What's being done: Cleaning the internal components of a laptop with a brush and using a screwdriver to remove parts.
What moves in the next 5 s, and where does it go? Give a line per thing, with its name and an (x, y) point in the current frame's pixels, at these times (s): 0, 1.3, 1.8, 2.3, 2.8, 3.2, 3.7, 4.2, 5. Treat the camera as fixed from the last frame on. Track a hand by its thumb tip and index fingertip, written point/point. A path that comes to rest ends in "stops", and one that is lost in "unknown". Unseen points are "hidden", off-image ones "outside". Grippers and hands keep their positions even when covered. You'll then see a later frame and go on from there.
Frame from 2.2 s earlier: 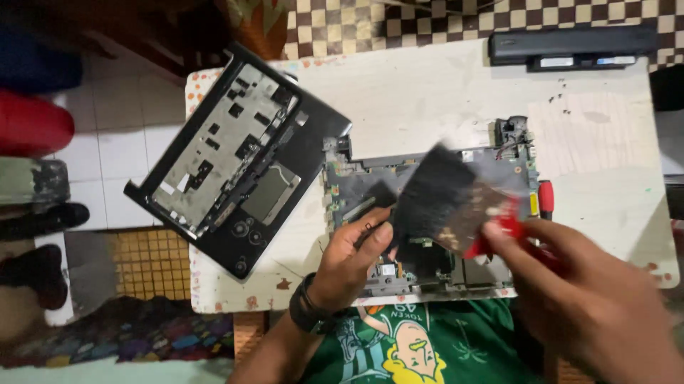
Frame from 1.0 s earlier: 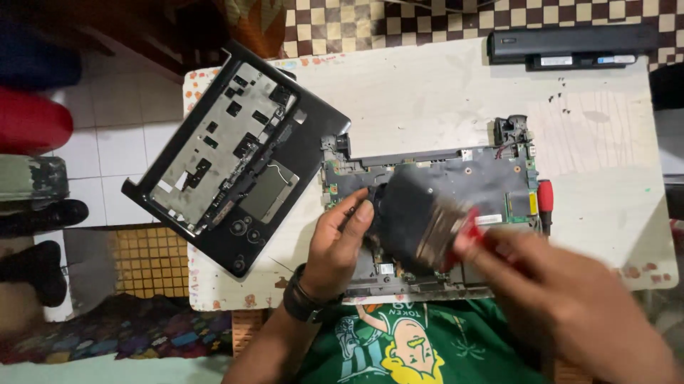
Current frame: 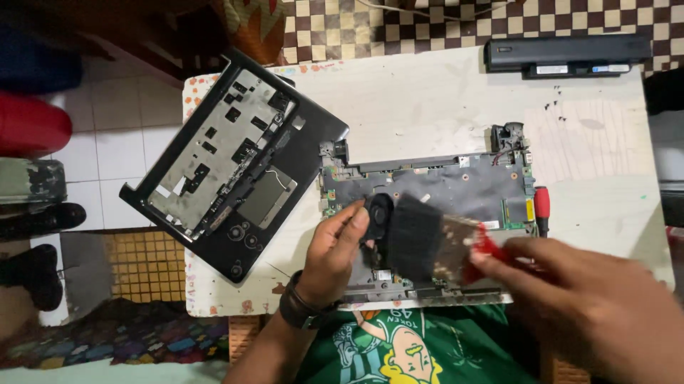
red-handled paintbrush: (465, 252) (505, 198) (452, 243) (438, 244) (452, 241) (469, 216) (460, 217) (446, 251) (473, 231)
black laptop cooling fan: (378, 218) (392, 218) (374, 210) (371, 208) (367, 206) (378, 213) (374, 217) (365, 218) (375, 222)
left hand: (365, 216)/(374, 206) (382, 221)/(397, 203) (367, 209)/(379, 223) (362, 209)/(381, 204) (365, 211)/(385, 206) (366, 214)/(359, 238) (357, 222)/(353, 246) (358, 225)/(364, 203) (360, 229)/(365, 214)
right hand: (530, 300)/(476, 245) (534, 238)/(505, 214) (505, 285)/(468, 247) (501, 291)/(460, 245) (516, 284)/(473, 239) (518, 266)/(480, 226) (514, 274)/(474, 228) (511, 302)/(466, 245) (524, 272)/(482, 231)

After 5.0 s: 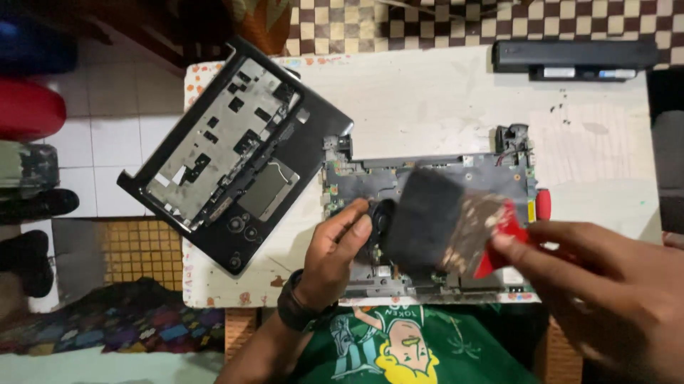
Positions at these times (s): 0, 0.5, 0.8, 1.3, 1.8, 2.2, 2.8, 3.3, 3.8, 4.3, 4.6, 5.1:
red-handled paintbrush: (479, 233) (476, 223) (475, 225) (462, 224) (470, 222) (468, 205) (470, 251) (451, 259) (483, 232) (499, 198) (499, 197) (493, 199)
black laptop cooling fan: (379, 221) (378, 225) (375, 227) (375, 227) (399, 245) (412, 248) (376, 231) (358, 234) (374, 224) (381, 224) (380, 227) (386, 225)
left hand: (365, 227)/(370, 212) (361, 227)/(363, 203) (359, 225)/(373, 210) (360, 233)/(367, 209) (422, 267)/(403, 230) (403, 250)/(400, 233) (386, 238)/(383, 229) (376, 231)/(371, 226) (370, 228)/(367, 224) (363, 229)/(360, 227) (362, 231)/(359, 228) (373, 235)/(366, 230)
right hand: (528, 275)/(489, 233) (530, 277)/(484, 234) (527, 278)/(482, 237) (538, 286)/(481, 233) (417, 288)/(430, 247) (441, 255)/(449, 224) (502, 283)/(512, 231) (485, 283)/(495, 233) (504, 262)/(516, 213) (504, 243)/(517, 199) (508, 242)/(518, 201) (511, 250)/(513, 212)

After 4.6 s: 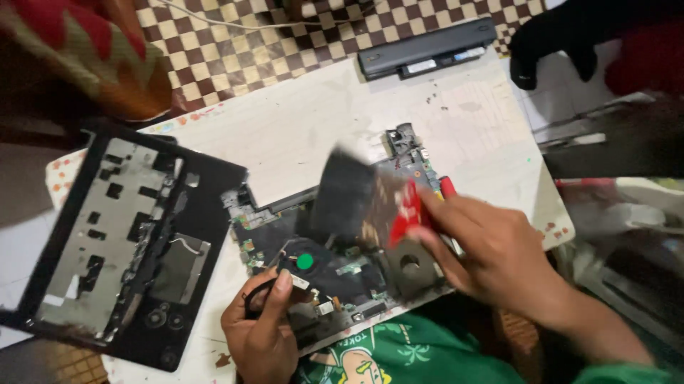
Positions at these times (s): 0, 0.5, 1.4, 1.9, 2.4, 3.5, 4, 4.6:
red-handled paintbrush: (387, 210) (379, 216) (399, 227) (359, 271) (376, 275) (387, 230) (381, 263) (400, 224)
black laptop cooling fan: (301, 265) (305, 262) (304, 271) (285, 298) (292, 285) (299, 277) (307, 273) (342, 270)
left hand: (283, 277)/(282, 273) (294, 280)/(288, 274) (303, 283)/(295, 276) (299, 292)/(291, 276) (303, 287)/(292, 278) (307, 289)/(295, 276) (306, 287)/(296, 274) (314, 287)/(316, 274)
right hand: (408, 252)/(405, 209) (418, 255)/(407, 218) (434, 246)/(432, 208) (423, 285)/(401, 240) (430, 274)/(414, 231) (436, 248)/(423, 213) (437, 264)/(418, 228) (374, 260)/(380, 244)

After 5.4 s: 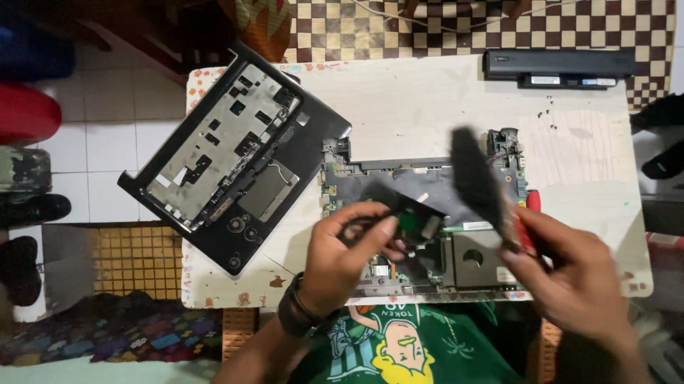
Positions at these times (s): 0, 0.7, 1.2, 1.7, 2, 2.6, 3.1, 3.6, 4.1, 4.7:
red-handled paintbrush: (500, 211) (528, 222) (594, 215) (577, 213) stops
black laptop cooling fan: (411, 223) (390, 211) (406, 220) (412, 224) (417, 227) (428, 239) (432, 253) (406, 231) (442, 249) (428, 252)
left hand: (395, 228)/(397, 217) (372, 218)/(372, 209) (389, 229)/(389, 220) (394, 233)/(393, 223) (396, 235)/(397, 223) (405, 246)/(407, 229) (408, 253)/(407, 236) (381, 237)/(385, 216) (410, 250)/(407, 209) (425, 283)/(426, 225)
right hand: (499, 256)/(503, 211) (544, 276)/(552, 224) (598, 253)/(627, 227) (579, 255)/(601, 240) (574, 257)/(600, 236) (444, 287)/(451, 275) (409, 270)/(418, 268) (448, 271)/(459, 281) (464, 275)/(455, 272) (454, 265)/(443, 267)

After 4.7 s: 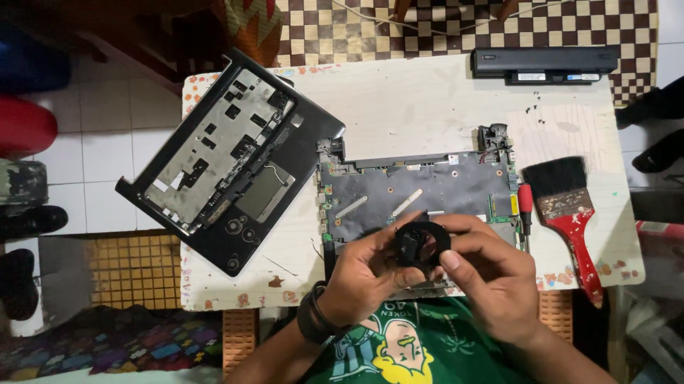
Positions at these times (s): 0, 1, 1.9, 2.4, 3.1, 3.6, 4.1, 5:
black laptop cooling fan: (421, 245) (406, 256) (404, 233) (408, 231) (404, 230) (410, 224) stops
left hand: (419, 275)/(419, 219) (375, 235)/(413, 263) (387, 230)/(367, 250) (395, 232)/(367, 245) (395, 239)/(373, 248) (410, 245)/(384, 197) (410, 238)/(395, 201) (417, 249)/(395, 202)
right hand: (447, 257)/(436, 259) (430, 249)/(433, 256) (432, 237)/(432, 228) (438, 229)/(441, 223) (425, 220)/(427, 217) (434, 220)/(428, 209) (433, 221)/(433, 208) (439, 216)/(436, 212)

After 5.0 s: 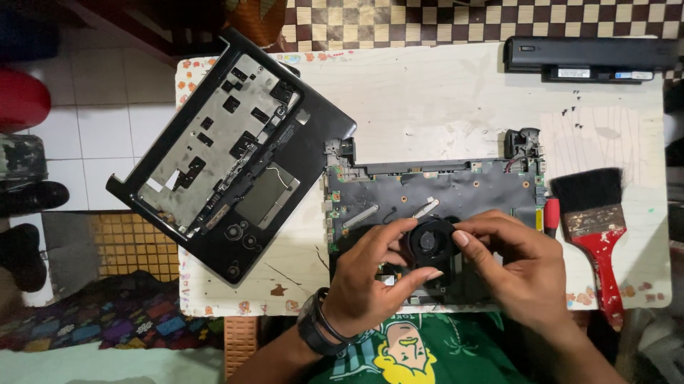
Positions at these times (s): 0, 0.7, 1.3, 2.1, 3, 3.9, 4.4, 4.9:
black laptop cooling fan: (431, 243) (430, 245) (430, 242) (421, 245) (415, 242) (415, 245) (433, 245) (429, 246)
left hand: (433, 274)/(411, 222) (424, 269)/(413, 220) (430, 267)/(418, 220) (423, 260)/(404, 224) (418, 260)/(396, 220) (416, 260)/(400, 223) (441, 273)/(421, 260) (434, 271)/(404, 214)
right hand: (458, 237)/(455, 232) (463, 243)/(458, 236) (455, 236)/(453, 228) (455, 243)/(442, 227) (455, 247)/(440, 231) (445, 258)/(437, 235) (457, 248)/(448, 234) (456, 250)/(447, 236)

